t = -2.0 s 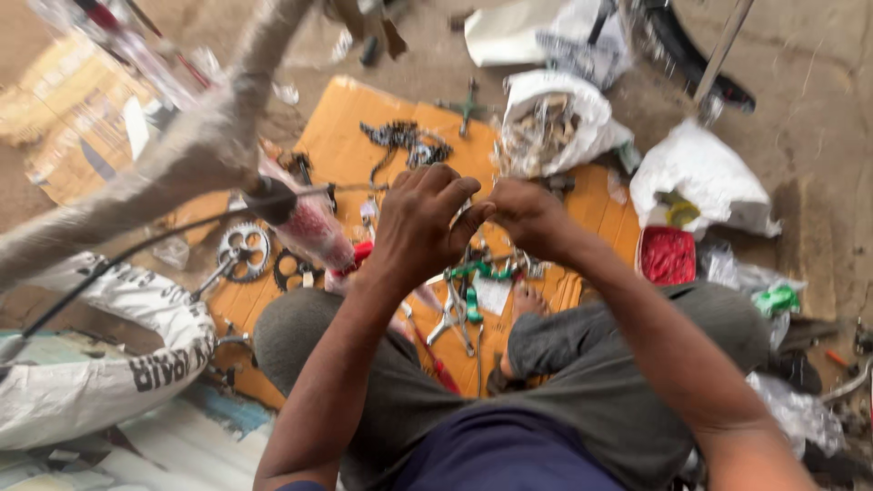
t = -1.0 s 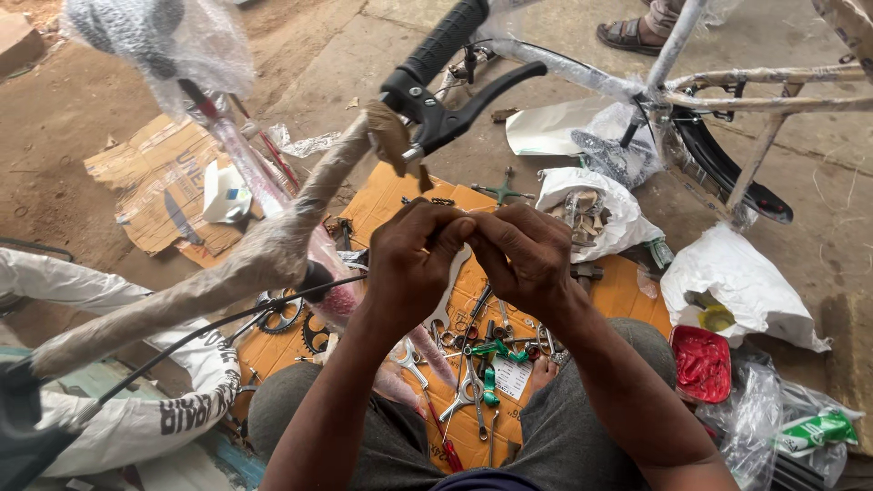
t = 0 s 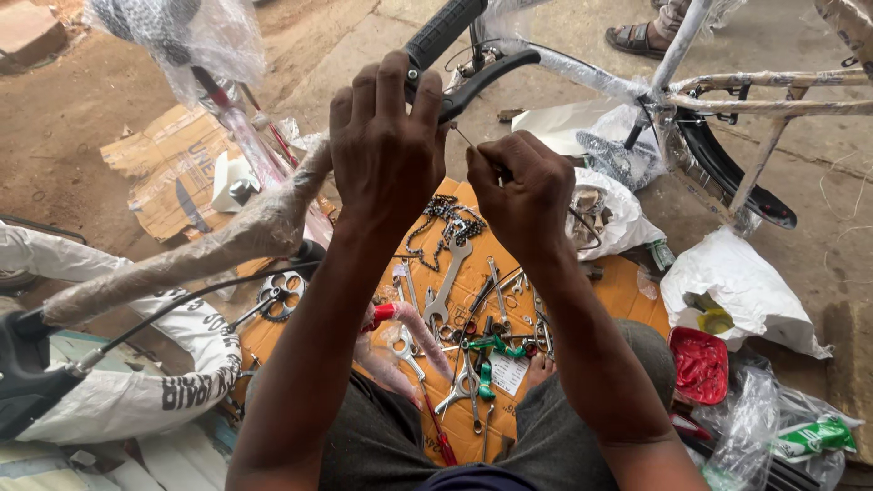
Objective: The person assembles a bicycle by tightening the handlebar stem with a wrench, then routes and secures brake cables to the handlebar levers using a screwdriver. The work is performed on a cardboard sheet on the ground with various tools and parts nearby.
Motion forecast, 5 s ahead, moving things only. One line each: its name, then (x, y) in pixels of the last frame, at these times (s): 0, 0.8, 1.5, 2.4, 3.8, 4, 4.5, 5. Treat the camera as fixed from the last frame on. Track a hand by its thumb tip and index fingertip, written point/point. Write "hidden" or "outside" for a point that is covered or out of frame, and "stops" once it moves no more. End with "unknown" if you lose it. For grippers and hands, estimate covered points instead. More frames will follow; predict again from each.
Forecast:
thin steel brake cable: (498, 175) (480, 163) (457, 173) (442, 172) (435, 177) (434, 174) (432, 176) (426, 162)
left hand: (445, 114)/(429, 73) (449, 109)/(425, 76) (399, 177)/(390, 158) (398, 133)/(406, 156) (400, 137)/(402, 128) (399, 152)/(402, 130) (413, 143)/(408, 128) (399, 150)/(399, 118)
right hand: (474, 150)/(483, 159) (462, 147)/(469, 148) (437, 166)/(438, 153) (432, 181)/(426, 150) (432, 187)/(431, 162) (433, 188)/(432, 163) (433, 190)/(431, 165) (424, 174)/(421, 161)

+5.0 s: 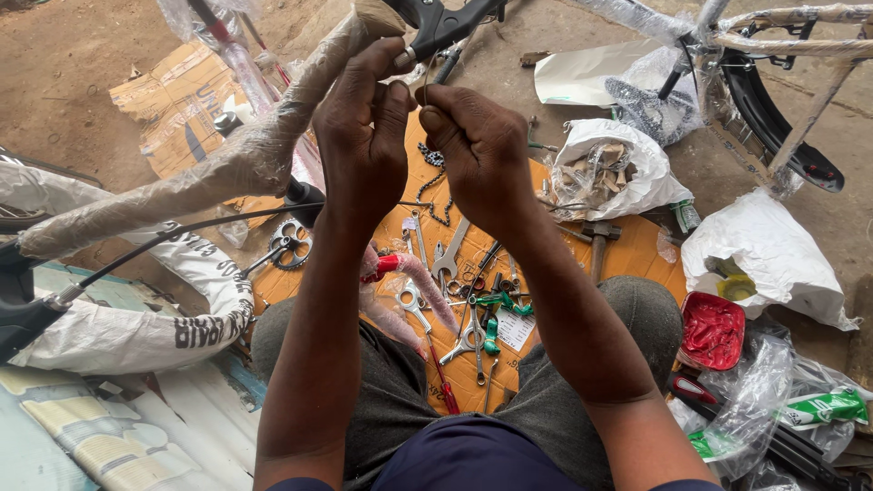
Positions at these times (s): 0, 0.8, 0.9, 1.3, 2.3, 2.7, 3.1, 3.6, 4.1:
thin steel brake cable: (426, 98) (484, 228) (484, 225) (502, 236) (520, 183) (489, 223) (503, 184) (517, 162) (504, 179)
wrapped bicycle handlebar with black brake levers: (251, 161) (246, 176) (248, 179) (256, 169) (246, 179) (248, 179) (248, 185) (238, 195) (259, 190)
left hand: (396, 84)/(396, 45) (377, 65)/(394, 55) (378, 63)/(394, 55) (407, 70)/(398, 50) (532, 15)/outside (525, 23)/outside (525, 25)/outside outside (425, 86)/(400, 56)
right hand: (423, 112)/(421, 96) (388, 108)/(373, 115) (388, 103)/(372, 110) (395, 91)/(378, 105) (384, 96)/(383, 120) (400, 97)/(389, 74) (377, 97)/(381, 86) (390, 117)/(384, 92) (361, 150)/(379, 135)

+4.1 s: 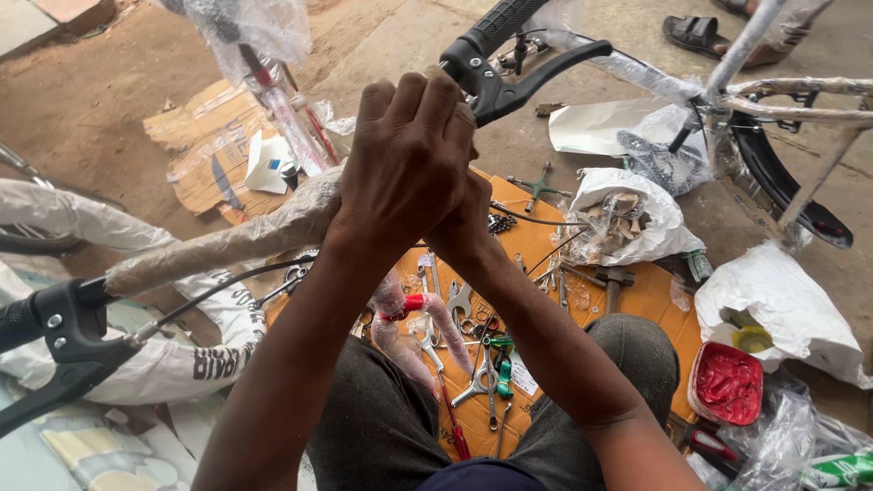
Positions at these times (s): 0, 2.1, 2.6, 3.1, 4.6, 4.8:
thin steel brake cable: (535, 220) (611, 285) (527, 246) (540, 277) (551, 282) (555, 279)
wrapped bicycle handlebar with black brake levers: (308, 215) (329, 214) stops
left hand: (473, 133)/(455, 105) (452, 285)/(454, 271) (508, 258)/(511, 250) (536, 326)/(543, 309) (544, 296)/(534, 299) (543, 296)/(530, 299)
right hand: (401, 183)/(419, 171) outside (722, 311)/(716, 305) (607, 247)/(598, 244) (596, 241)/(589, 240) (603, 246)/(598, 240)

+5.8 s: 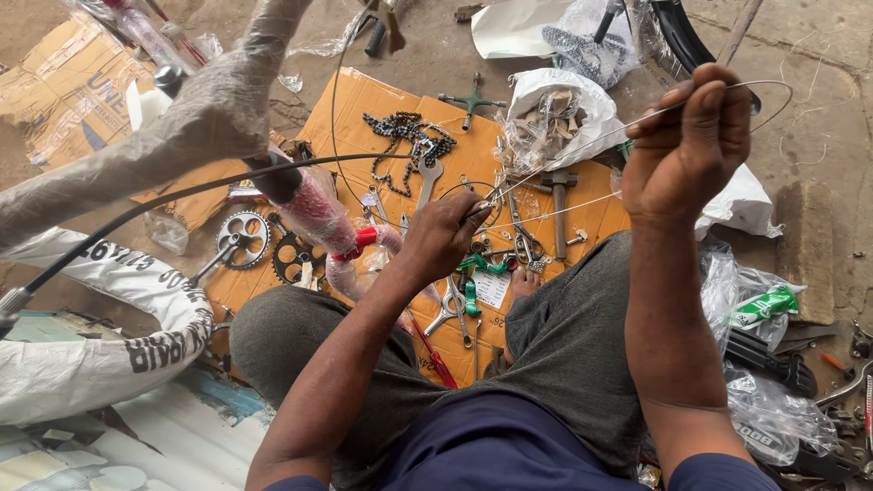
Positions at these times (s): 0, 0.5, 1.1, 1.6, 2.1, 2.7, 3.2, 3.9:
thin steel brake cable: (559, 160) (557, 160) (499, 199) (502, 197) (502, 182) (493, 199) (474, 193) (448, 208)
left hand: (489, 210)/(480, 210) (489, 209)/(477, 214) (490, 215)/(484, 219) (491, 222)/(478, 235) (458, 216)/(463, 214) (439, 233)/(439, 239) (431, 224)/(439, 225) (418, 242)/(428, 243)
right hand: (714, 92)/(695, 84) (708, 96)/(689, 91) (528, 158)/(503, 169) (524, 153)/(530, 159) (561, 185)/(557, 172) (546, 205)/(537, 189) (547, 195)/(539, 184) (484, 220)/(479, 210)

